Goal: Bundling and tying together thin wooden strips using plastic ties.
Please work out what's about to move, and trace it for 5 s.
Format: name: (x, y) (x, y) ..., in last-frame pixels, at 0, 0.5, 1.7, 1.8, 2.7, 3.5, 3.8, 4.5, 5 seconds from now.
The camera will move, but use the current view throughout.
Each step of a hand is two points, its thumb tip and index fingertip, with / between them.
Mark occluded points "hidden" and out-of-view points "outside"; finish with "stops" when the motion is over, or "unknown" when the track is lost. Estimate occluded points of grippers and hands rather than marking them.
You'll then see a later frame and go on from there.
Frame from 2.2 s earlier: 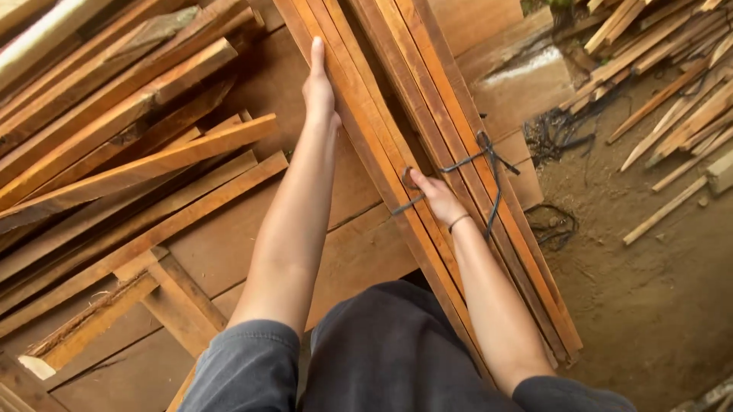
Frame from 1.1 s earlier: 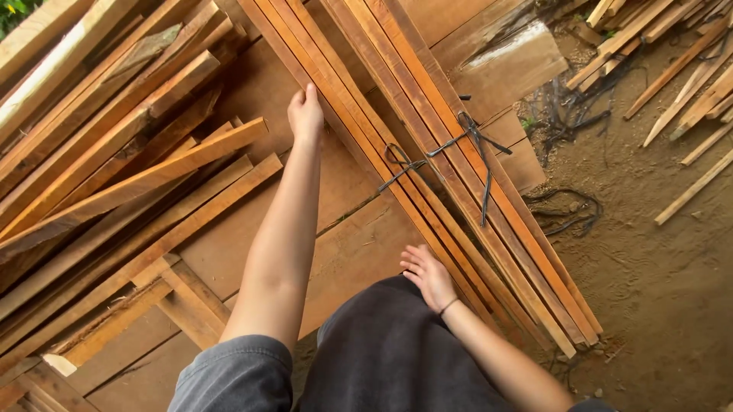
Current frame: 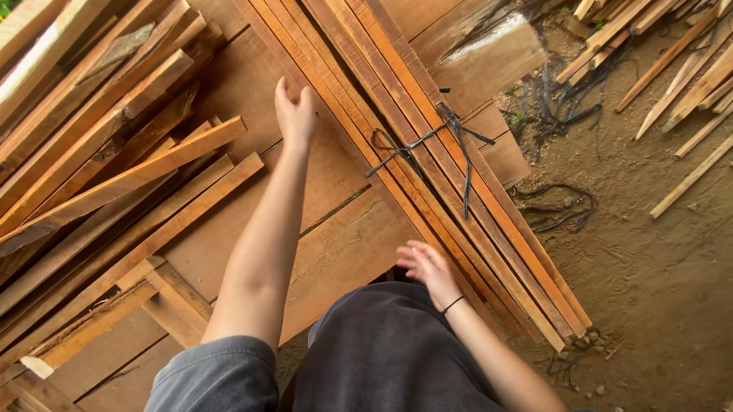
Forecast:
U-shaped wooden jig: hidden hidden outside outside (71, 404) (58, 410) (69, 411) stops
U-shaped wooden jig: (178, 303) (178, 303) (178, 303) (178, 303) (195, 312) (206, 299) (219, 301) stops
long tapered strip with dark edge: (114, 187) (114, 187) (114, 187) (114, 187) (114, 187) (114, 187) (114, 187) (114, 187) (49, 278)
left hand: (311, 92)/(283, 78) (434, 130)/(413, 84) (39, 386)/(9, 386) (9, 409)/outside outside outside outside (5, 298)/outside (42, 288)/(24, 279)
right hand: (415, 248)/(409, 241) (441, 185)/(481, 155) (205, 291)/(202, 270) (163, 310)/(156, 288) (59, 277)/(75, 268) (59, 269)/(77, 261) (53, 280)/(70, 272) (80, 247)/(57, 215) (90, 258)/(76, 253)

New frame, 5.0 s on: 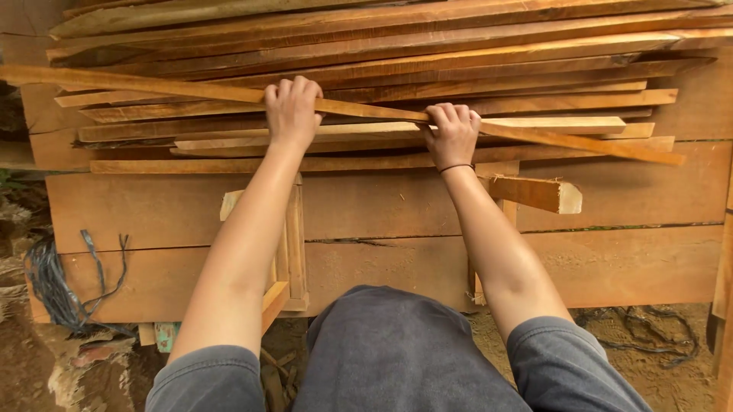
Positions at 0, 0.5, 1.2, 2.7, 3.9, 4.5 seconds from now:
short pale wooden strip: (395, 132) (396, 154) (402, 163) (389, 211) (391, 220) (388, 266)
left hand: (319, 111)/(317, 90) (328, 132)/(322, 132) (343, 182)/(333, 157) (349, 221)/(351, 206) (363, 235)/(347, 223) (360, 271)/(347, 270)
right hand: (422, 121)/(428, 108) (408, 155)/(416, 142) (433, 177)/(436, 162) (422, 218)/(433, 210) (419, 234)/(429, 220) (406, 276)/(418, 268)

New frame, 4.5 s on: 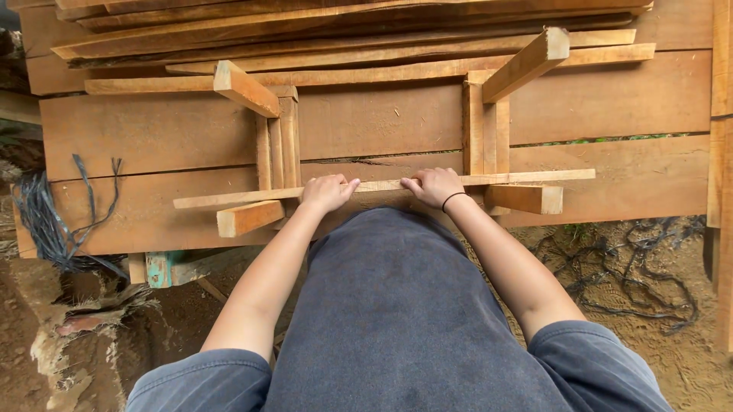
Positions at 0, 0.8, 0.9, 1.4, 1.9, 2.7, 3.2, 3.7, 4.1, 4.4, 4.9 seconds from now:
left hand: (356, 182)/(343, 190) (347, 195)/(344, 179) (350, 197)/(343, 179) (354, 195)/(343, 183) (341, 200)/(340, 187) (363, 25)/(351, 8) outside outside outside outside outside
right hand: (401, 181)/(412, 184) (410, 188)/(413, 172) (406, 190)/(412, 173) (407, 196)/(428, 177) (414, 195)/(413, 179) (413, 11)/outside outside outside outside outside outside

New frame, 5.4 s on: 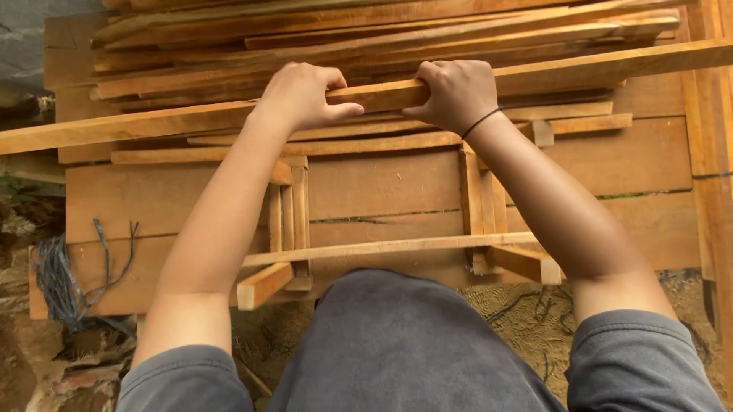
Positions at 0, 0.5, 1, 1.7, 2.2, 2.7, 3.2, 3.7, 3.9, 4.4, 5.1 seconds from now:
long orange-brown wooden strip: (378, 96) (381, 178) (384, 184) (385, 193) (380, 211) (375, 217) (374, 220) (373, 231) (373, 234) (372, 230) (371, 240)
left hand: (357, 110)/(335, 93) (355, 195)/(346, 179) (351, 195)/(354, 186) (350, 207)/(350, 190) (364, 222)/(352, 207) (372, 222)/(361, 212) (358, 230)/(343, 213) (350, 228)/(343, 226) (348, 231)/(342, 234) (352, 233)/(340, 225) (351, 235)/(337, 245)
right hand: (407, 96)/(428, 87) (390, 190)/(408, 171) (389, 196)/(398, 184) (382, 202)/(396, 187) (387, 217)/(398, 201) (382, 223)/(397, 209) (382, 229)/(396, 212) (390, 225)/(401, 222) (392, 235)/(405, 224) (391, 237)/(405, 219) (391, 241)/(406, 233)

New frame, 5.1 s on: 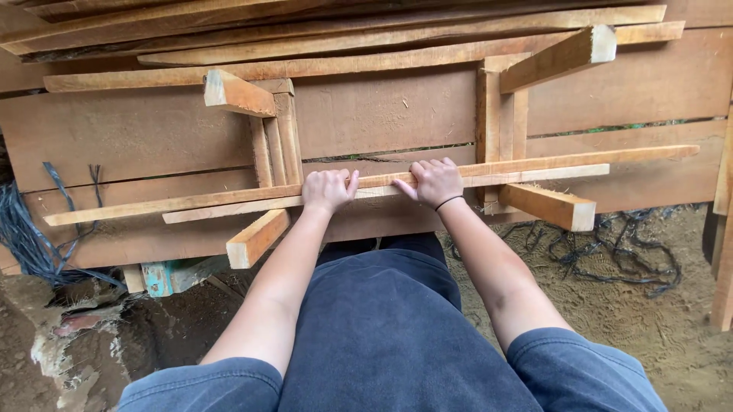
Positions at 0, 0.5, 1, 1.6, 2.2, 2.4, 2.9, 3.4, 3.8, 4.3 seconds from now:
long orange-brown wooden strip: (378, 181) (375, 180) (370, 179) (369, 179) (382, 166) stops
long slightly bowed wooden strip: (369, 61) (369, 61) (369, 61) (369, 61) (369, 61) (369, 61) (364, 56) outside (393, 88) (390, 91)
left hand: (354, 175)/(339, 187) (349, 176)/(340, 185) (349, 173)/(342, 181) (348, 172)/(340, 178) (354, 156)/(352, 158) (364, 102)/(358, 83) (333, 82)/(328, 63) outside (322, 113)/(321, 93) (320, 108)/(320, 88)
right hand: (398, 182)/(415, 174) (399, 181)/(415, 174) (401, 179)/(415, 172) (399, 176)/(414, 170) (408, 135)/(415, 126) (422, 82)/(435, 52) (429, 69)/(431, 44) outside (465, 88)/(475, 69) (441, 99)/(444, 83)

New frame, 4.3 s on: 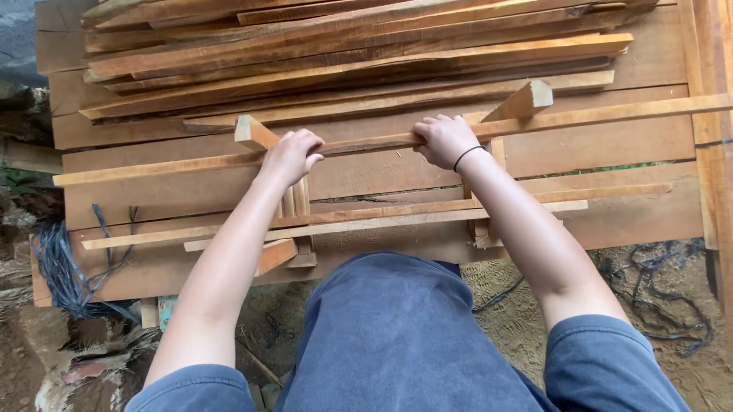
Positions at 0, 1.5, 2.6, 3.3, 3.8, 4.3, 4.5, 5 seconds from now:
long slightly bowed wooden strip: (372, 143) (368, 154) (368, 192) (368, 197) (364, 198) (366, 199) (370, 200) (372, 204)
left hand: (319, 160)/(319, 145) (346, 168)/(333, 154) (338, 189)/(331, 186) (336, 197)/(323, 191) (349, 218)/(326, 194) (351, 226)/(328, 196) (353, 229)/(330, 200) (347, 214)/(330, 205)
right hand: (420, 151)/(421, 138) (405, 163)/(419, 144) (406, 185)/(419, 175) (408, 187)/(421, 181) (405, 193)/(420, 187) (405, 199)/(419, 192) stops

